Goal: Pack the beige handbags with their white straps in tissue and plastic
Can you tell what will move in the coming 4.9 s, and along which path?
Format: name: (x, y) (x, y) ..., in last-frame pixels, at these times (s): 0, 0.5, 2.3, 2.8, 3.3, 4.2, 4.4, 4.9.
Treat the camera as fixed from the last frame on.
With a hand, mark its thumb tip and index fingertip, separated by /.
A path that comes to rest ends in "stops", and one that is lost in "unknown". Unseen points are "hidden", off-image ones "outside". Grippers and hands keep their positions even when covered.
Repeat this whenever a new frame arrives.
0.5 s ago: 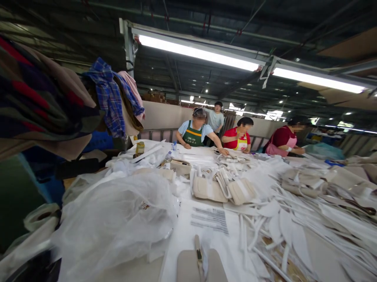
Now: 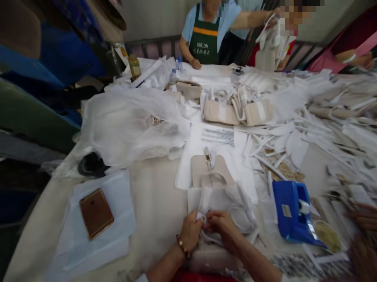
beige handbag with tissue wrap: (219, 213) (216, 212) (211, 207) hidden hidden (218, 207) (219, 206) (219, 209)

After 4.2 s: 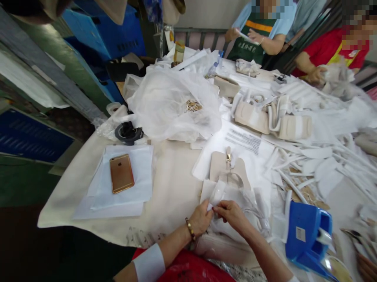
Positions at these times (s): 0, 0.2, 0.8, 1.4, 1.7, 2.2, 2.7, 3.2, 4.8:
beige handbag with tissue wrap: (229, 205) (229, 204) (229, 207) (228, 210) (229, 194) (229, 192) (222, 210) (220, 221) (228, 222)
coiled white strap: (218, 217) (218, 216) (217, 219) (217, 218) (216, 216) (213, 213) (211, 210) (212, 219) (216, 236)
left hand: (213, 211)/(215, 209) (212, 210)/(215, 208) (212, 212)/(212, 211) (218, 199)/(214, 207) (225, 192)/(222, 195) (230, 192)/(226, 189) (211, 209)/(208, 207) (217, 220)/(210, 205) (218, 204)/(213, 189)
right hand: (214, 208)/(219, 215) (213, 207)/(219, 215) (209, 206)/(216, 214) (214, 209)/(216, 213) (216, 196)/(213, 200) (229, 200)/(225, 197) (257, 243)/(249, 242) (240, 190)/(240, 189) unknown

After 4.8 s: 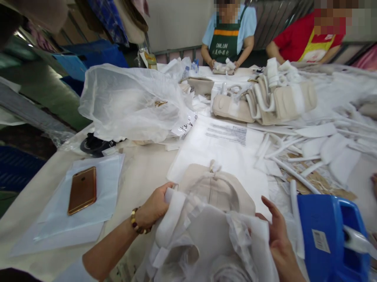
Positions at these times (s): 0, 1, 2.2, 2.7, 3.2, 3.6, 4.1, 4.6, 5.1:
beige handbag with tissue wrap: (209, 235) outside (187, 268) (192, 275) stops
coiled white strap: (180, 259) (183, 275) (181, 253) (178, 259) (187, 243) (184, 236) (184, 243) (186, 237) (183, 244)
left hand: (182, 210)/(181, 191) (176, 240)/(179, 206) outside/(140, 264) (118, 251)/(132, 226) (179, 227)/(176, 216) (179, 216)/(175, 214) (179, 222)/(175, 220) (177, 221)/(175, 221) (180, 250)/(176, 230)

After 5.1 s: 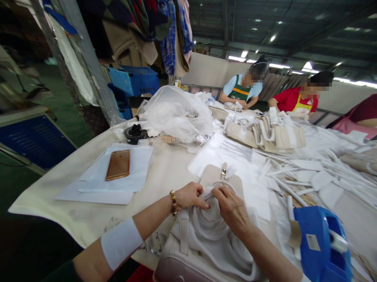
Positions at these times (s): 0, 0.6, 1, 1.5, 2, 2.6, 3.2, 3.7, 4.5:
coiled white strap: (210, 210) (217, 209) (219, 209) (214, 209) (217, 211) (217, 197) (214, 199) (219, 208) (219, 197)
left hand: (211, 209)/(204, 201) (219, 191)/(215, 179) (220, 202)/(217, 201) (217, 213)/(211, 209) (214, 212)/(211, 216) (223, 188)/(213, 190) (224, 211)/(219, 198) (224, 215)/(214, 213) (228, 203)/(219, 198)
right hand: (221, 194)/(213, 195) (229, 195)/(220, 192) (228, 194)/(227, 174) (223, 187)/(217, 187) (235, 171)/(235, 175) (223, 193)/(217, 197) (227, 201)/(220, 200) (226, 213)/(220, 189) (223, 203)/(216, 196)

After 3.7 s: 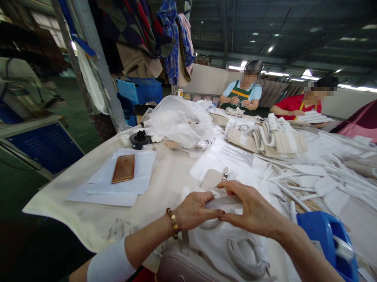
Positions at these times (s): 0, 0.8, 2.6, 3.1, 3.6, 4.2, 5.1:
coiled white strap: (219, 208) (218, 197) hidden hidden (218, 209) (216, 203) (214, 187)
left hand: (224, 215)/(215, 214) (226, 202)/(218, 198) unknown
right hand: (226, 213)/(219, 190) (223, 204)/(216, 197) unknown

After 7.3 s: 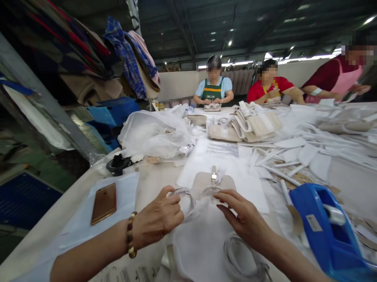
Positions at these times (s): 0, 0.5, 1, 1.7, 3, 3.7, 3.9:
coiled white strap: (183, 204) (207, 210) (206, 233) (193, 236) (199, 228) (201, 234) (198, 238)
left hand: (181, 214)/(175, 222) (195, 224)/(201, 222) (196, 214)/(214, 221) (191, 221)/(183, 228) (166, 238)/(160, 243) (177, 235)/(177, 237) (181, 244)/(179, 250)
right hand: (222, 207)/(211, 199) (215, 226)/(203, 210) (213, 269)/(190, 240) (209, 247)/(194, 240) (199, 232)/(204, 240) (198, 248)/(203, 255) (194, 255)/(196, 264)

